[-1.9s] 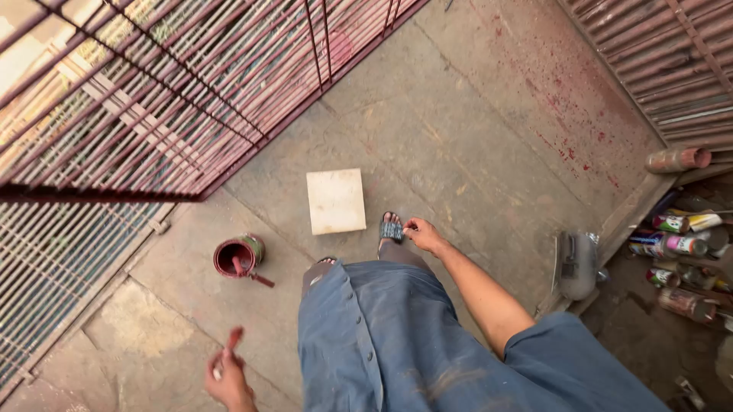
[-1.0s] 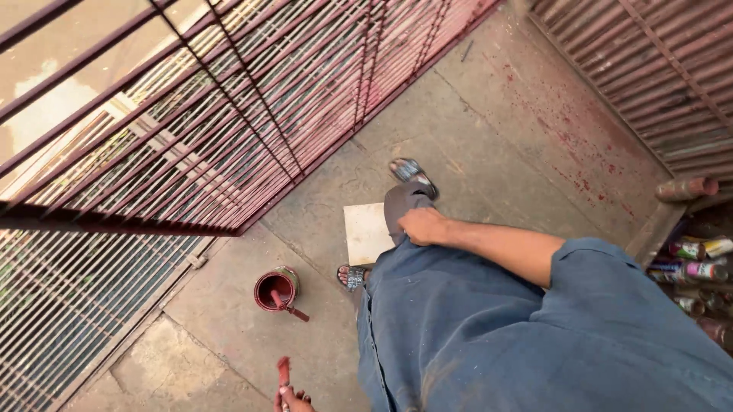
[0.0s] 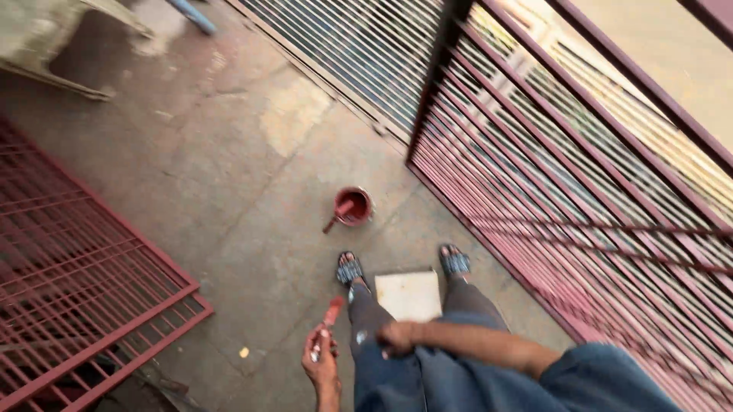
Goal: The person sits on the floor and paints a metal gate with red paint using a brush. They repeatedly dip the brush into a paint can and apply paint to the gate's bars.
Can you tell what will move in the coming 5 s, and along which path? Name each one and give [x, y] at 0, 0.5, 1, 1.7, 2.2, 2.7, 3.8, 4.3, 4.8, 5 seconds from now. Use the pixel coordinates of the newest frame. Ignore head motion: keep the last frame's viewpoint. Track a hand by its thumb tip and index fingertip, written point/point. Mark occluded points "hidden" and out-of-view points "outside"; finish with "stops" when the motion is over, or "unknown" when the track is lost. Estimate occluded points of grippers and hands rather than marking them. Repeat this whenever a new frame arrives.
red-stained paintbrush: [326, 325] [337, 309] [353, 302] [367, 307] [372, 298] [389, 244] [388, 243] [380, 257] [377, 269] [375, 268]
left hand: [324, 328]/[322, 322] [328, 309]/[333, 306] [345, 317]/[346, 312] [365, 317]/[358, 311] [371, 304]/[364, 299] [389, 240]/[386, 240] [389, 240]/[386, 239] [373, 257]/[374, 262] [369, 269]/[370, 274] [368, 268]/[367, 274]
right hand: [379, 364]/[375, 347] [397, 370]/[392, 369] [405, 248]/[406, 241] [426, 275]/[425, 265] [445, 262]/[438, 254] [442, 268]/[431, 257] [465, 295]/[447, 285] [461, 299]/[439, 289] [464, 305]/[441, 294] [464, 298]/[440, 287]

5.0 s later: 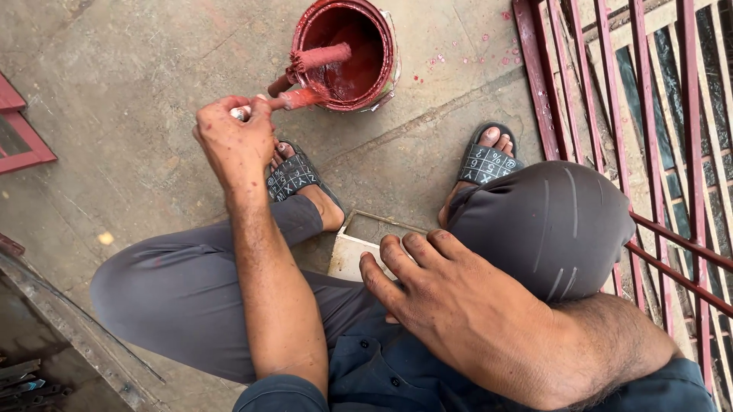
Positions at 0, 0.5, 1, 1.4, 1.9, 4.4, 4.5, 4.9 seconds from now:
red-stained paintbrush: [278, 103] [316, 110] [282, 88] [284, 105] [334, 71] hidden hidden hidden
left hand: [259, 95]/[255, 105] [305, 123]/[321, 106] [262, 98]/[259, 93] [241, 116]/[257, 114] [293, 63]/[313, 68] unknown
right hand: [395, 314]/[364, 253] [391, 318]/[360, 253] [390, 314]/[370, 257] [390, 305]/[375, 262] [335, 331]/[315, 303] outside outside outside

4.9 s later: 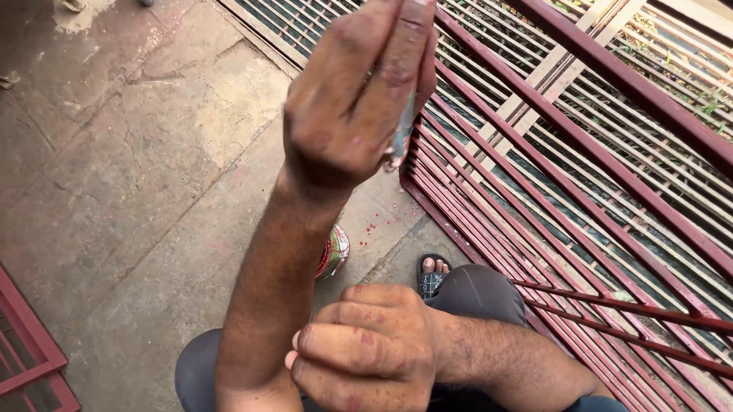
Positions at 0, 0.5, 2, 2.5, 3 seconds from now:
red-stained paintbrush: [408, 97] hidden hidden hidden [332, 89]
left hand: [427, 18]/outside [343, 2]/[302, 2] unknown
right hand: [320, 361]/[301, 365] [324, 355]/[309, 359] [302, 361]/[289, 356] [311, 346]/[295, 342] [306, 346]/[291, 336]

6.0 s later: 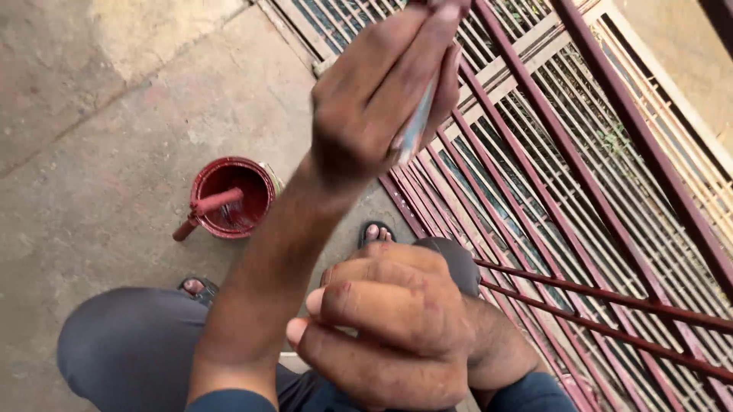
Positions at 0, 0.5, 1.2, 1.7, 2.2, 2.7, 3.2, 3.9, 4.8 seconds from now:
red-stained paintbrush: [428, 92] [418, 84] [405, 75] [419, 44] [415, 25] [426, 75] [408, 72] [408, 94] [395, 74]
right hand: [338, 325]/[316, 326] [288, 331]/[246, 358] [305, 326]/[290, 357] [314, 323]/[286, 346] [308, 323]/[289, 353] [251, 319]/[251, 335] [303, 320]/[296, 339] [290, 341]/[265, 341] [315, 345]/[274, 331]

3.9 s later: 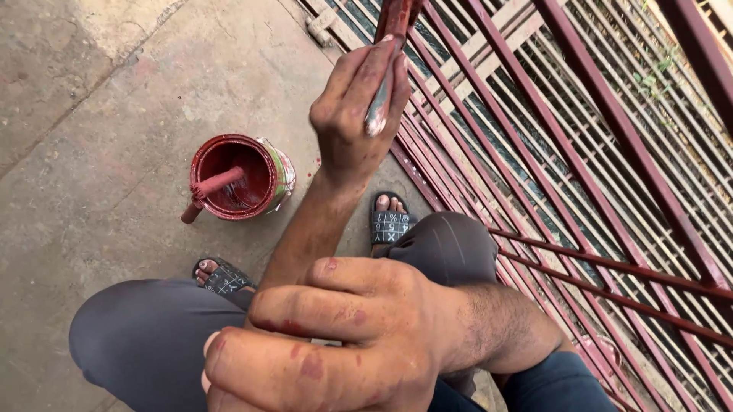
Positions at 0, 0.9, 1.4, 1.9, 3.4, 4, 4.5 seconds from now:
red-stained paintbrush: [389, 63] [374, 40] [378, 51] [389, 82] [385, 66] [372, 80] [391, 75]
left hand: [400, 63]/[390, 42] [384, 39]/[376, 20] [385, 51]/[375, 30] [396, 89]/[387, 69] [390, 68]/[383, 51] [375, 83]/[367, 70] [394, 87]/[386, 70]
right hand: [260, 366]/[226, 372] [294, 360]/[246, 350] [294, 338]/[247, 341] [297, 312]/[255, 334] [286, 326]/[237, 340] [295, 330]/[251, 324] [296, 315]/[263, 320]

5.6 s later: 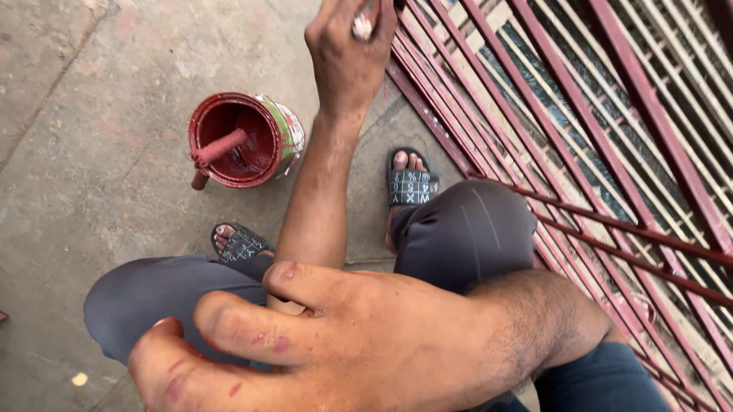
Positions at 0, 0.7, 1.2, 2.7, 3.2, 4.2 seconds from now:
red-stained paintbrush: [369, 14] [353, 21] [380, 52] [355, 24] [349, 35] [375, 56]
left hand: [391, 1]/outside [353, 22]/[348, 10] [374, 58]/[374, 48] outside/[371, 14] [354, 34]/[346, 27] [376, 64]/[372, 51]
right hand: [271, 379]/[215, 365] [261, 374]/[197, 359] [249, 367]/[183, 347] [257, 362]/[197, 322] [265, 358]/[204, 315] [275, 352]/[219, 303]

